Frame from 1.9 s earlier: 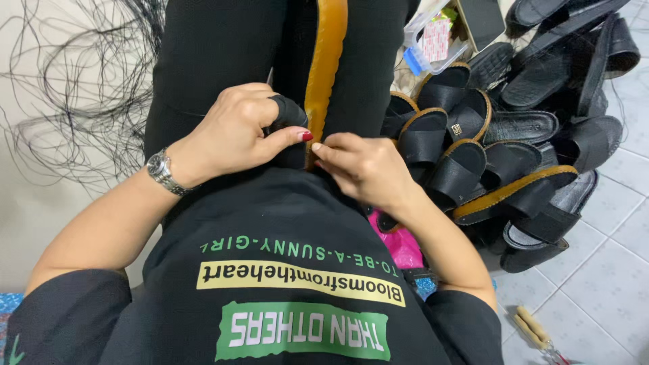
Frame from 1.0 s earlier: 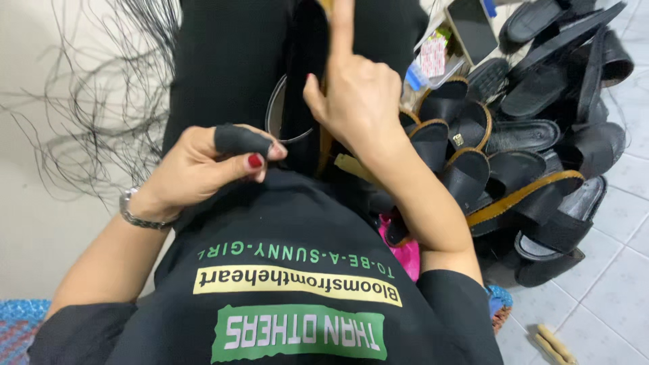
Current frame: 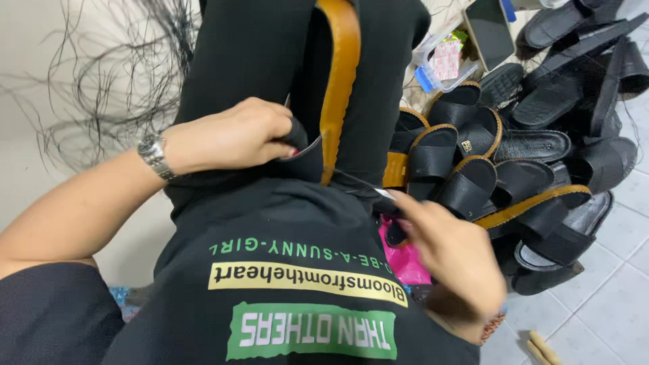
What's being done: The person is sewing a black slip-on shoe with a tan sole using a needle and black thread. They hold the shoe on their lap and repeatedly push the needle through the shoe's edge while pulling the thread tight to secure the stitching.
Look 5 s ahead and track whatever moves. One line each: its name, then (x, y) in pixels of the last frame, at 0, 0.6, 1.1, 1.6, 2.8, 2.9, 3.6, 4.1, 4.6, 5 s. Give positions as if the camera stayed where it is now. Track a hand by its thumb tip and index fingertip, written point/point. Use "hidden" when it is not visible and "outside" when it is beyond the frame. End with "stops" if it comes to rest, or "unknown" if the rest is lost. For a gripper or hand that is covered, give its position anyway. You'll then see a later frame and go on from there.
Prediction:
wooden-handled sewing awl: (393, 200) (414, 189) (394, 184) (378, 181) (386, 165) (384, 166) (359, 172) (364, 174) (342, 174) (356, 178)
black sewing thread: (353, 178) (355, 173) (237, 102) (348, 153) (349, 152) (349, 155) (244, 130) hidden hidden hidden
left hand: (291, 151)/(284, 150) (275, 121)/(280, 116) (172, 79)/(166, 80) (253, 149)/(247, 126) (271, 219)/(295, 198) (294, 191)/(304, 168) (204, 93)/(171, 104) (316, 157)/(305, 152) (266, 137)/(276, 115) (246, 190)/(264, 186)
right hand: (398, 222)/(379, 191) (385, 198)/(381, 200) (477, 155)/(471, 144) (379, 161)/(380, 146) (366, 144)/(368, 153) (370, 142)/(372, 151) (353, 179)/(336, 156) (365, 189)/(339, 154) (335, 185)/(335, 148) (387, 159)/(383, 164)

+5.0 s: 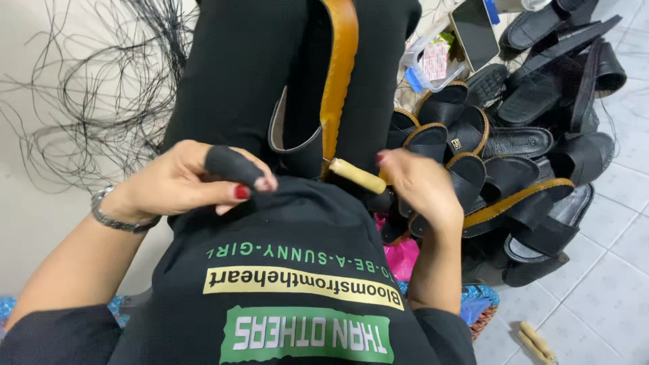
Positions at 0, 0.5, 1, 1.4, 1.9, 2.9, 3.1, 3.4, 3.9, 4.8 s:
wooden-handled sewing awl: (355, 175) (340, 167) (337, 166) (434, 185) (360, 173) (351, 176) (345, 172) (336, 165) (357, 161) (353, 167)
black sewing thread: hidden (294, 140) (295, 120) (368, 185) (291, 117) (292, 120) (289, 121) (291, 121) (294, 121) (244, 102)
left hand: (250, 189)/(267, 185) (273, 135)/(274, 128) (273, 120)/(256, 124) (297, 141)/(266, 140) (272, 122)/(274, 121) (273, 122)/(243, 130) (271, 123)/(232, 130) (289, 141)/(286, 137) (240, 89)/(252, 76) (194, 78)/(207, 62)
right hand: (386, 156)/(381, 162) (334, 170)/(337, 154) (332, 177)/(337, 155) (426, 213)/(420, 181) (365, 188)/(342, 156) (354, 190)/(339, 156) (338, 179)/(336, 170) (345, 184)/(344, 159) (348, 154)/(356, 137) (371, 153)/(367, 152)

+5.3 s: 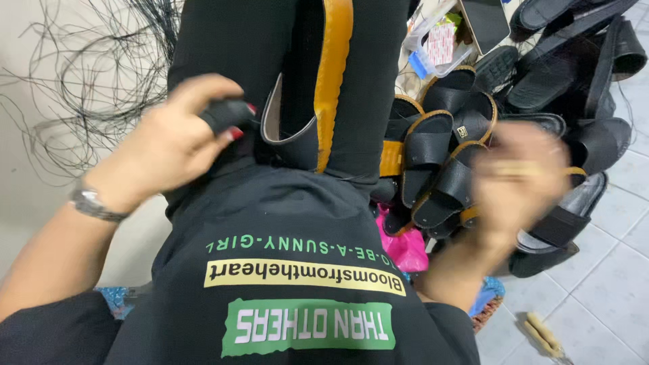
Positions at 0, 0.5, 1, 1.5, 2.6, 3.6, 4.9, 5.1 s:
black slip-on shoe with tan sole: (314, 81) (314, 81) (316, 82) (315, 76) (363, 90) (323, 85) (322, 80) (315, 78)
wooden-handled sewing awl: (515, 169) (350, 174) (359, 159) (349, 160) (379, 170) (343, 172) (351, 161) (333, 160)
black sewing thread: (350, 172) (323, 156) (276, 126) (227, 95) hidden (350, 160) hidden hidden
left hand: (221, 124)/(224, 90) (237, 76)/(264, 86) (287, 145)/(258, 100) (306, 154)/(274, 156) (263, 197)/(265, 182) (285, 149)/(266, 151) (306, 146)/(277, 155) (254, 141)/(253, 132)
right hand: (534, 175)/(531, 147) (330, 160)/(333, 168) (353, 164)/(333, 142) (351, 174)/(328, 145) (373, 94)/(447, 27) (372, 195)/(353, 168) (355, 175)/(333, 153) (336, 170)/(329, 149)

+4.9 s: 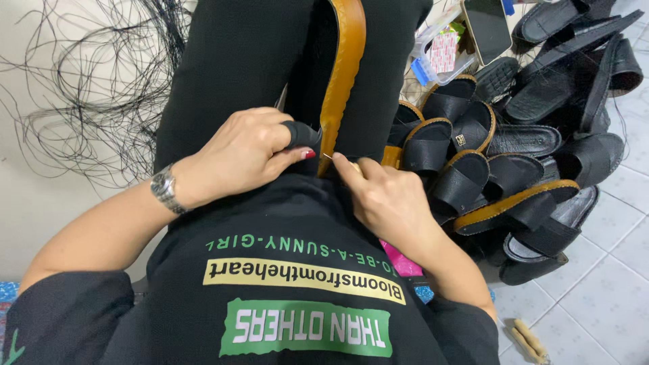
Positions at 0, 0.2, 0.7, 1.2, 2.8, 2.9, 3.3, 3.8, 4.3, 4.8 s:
wooden-handled sewing awl: (353, 167) (335, 166) (333, 167) (332, 169) (541, 176) (381, 181) (371, 162) (425, 135) (424, 115) (423, 97)
black sewing thread: hidden hidden (300, 166) hidden (348, 154) (340, 154) (336, 148) (340, 148) (350, 145) (348, 147)
left hand: (308, 151)/(279, 159) (257, 145)/(256, 136) (283, 181)/(296, 167) (293, 150)/(275, 149) (230, 134)/(231, 95) (247, 153)/(241, 136) (272, 164)/(266, 148) (139, 131)/(153, 134) (234, 146)/(241, 123) (283, 159)/(257, 166)
right hand: (356, 181)/(335, 158) (338, 175)/(331, 154) (309, 171)/(310, 157) (338, 182)/(333, 158) (532, 162)/(535, 167) (375, 170)/(364, 151) (347, 147)/(350, 157) (394, 127)/(398, 122) (378, 89)/(381, 78) (386, 85)/(385, 77)

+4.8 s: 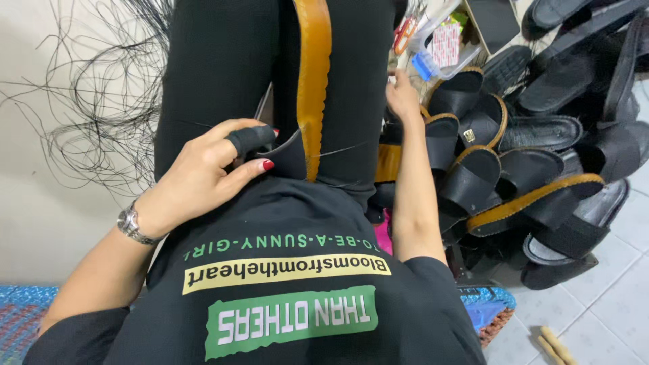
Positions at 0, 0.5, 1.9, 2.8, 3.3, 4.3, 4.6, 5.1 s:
black slip-on shoe with tan sole: (300, 91) (296, 88) (308, 87) (308, 86) (301, 69) (309, 80) stops
wooden-handled sewing awl: (420, 97) (421, 79) (335, 163) (318, 177) (321, 173) (315, 170) (318, 171) (339, 184)
black sewing thread: (340, 151) (340, 151) (340, 151) (340, 151) (310, 145) (242, 131) (274, 171) (331, 154)
left hand: (265, 166)/(240, 173) (264, 170)/(229, 175) (275, 160)/(270, 160) (253, 162)/(247, 161) (245, 163)/(252, 176) (225, 119)/(200, 132) (234, 172)/(264, 150) (269, 141)/(254, 150)
right hand: (391, 83)/(390, 75) (416, 88)/(411, 83) (347, 176)/(313, 149) (317, 189)/(313, 157) (311, 179)/(316, 159) (310, 181)/(314, 157) (311, 180)/(317, 151) (342, 191)/(339, 152)

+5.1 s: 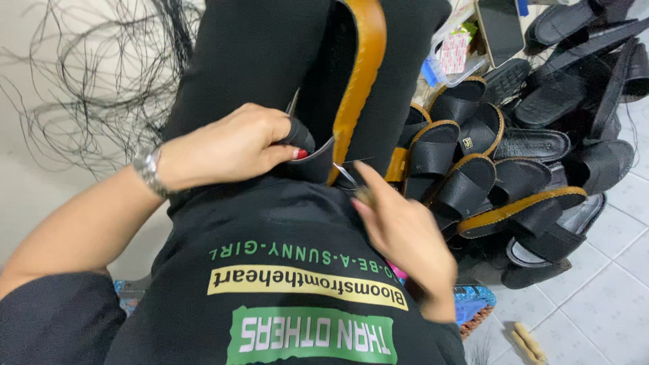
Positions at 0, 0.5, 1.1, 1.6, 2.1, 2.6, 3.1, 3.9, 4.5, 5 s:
black slip-on shoe with tan sole: (340, 91) (336, 101) (340, 101) (340, 101) (340, 101) (340, 101) (340, 101) (344, 100) (367, 93) (391, 123)
wooden-handled sewing awl: (361, 193) (362, 167) (370, 181) (417, 169) (516, 186) (380, 184) (359, 175) (376, 175) stops
black sewing thread: (352, 162) (307, 128) (307, 126) (264, 106) (352, 164) (347, 168) (237, 126) (251, 126) (342, 162) (315, 188)
left hand: (296, 147)/(279, 154) (280, 123)/(292, 111) (264, 110)/(272, 99) (202, 85)/(193, 75) (262, 152)/(256, 136) (289, 150)/(228, 150) (95, 53)/(53, 58) (320, 174)/(300, 164) (336, 191)/(314, 183) (288, 191)/(286, 180)
right hand: (363, 199)/(364, 162) (360, 156)/(360, 147) (360, 169)/(368, 152) (429, 146)/(423, 145) (529, 182)/(537, 163) (356, 171)/(361, 178) (361, 183)/(351, 156) (378, 193)/(352, 153) (372, 143)/(427, 98) (409, 129)/(503, 84)

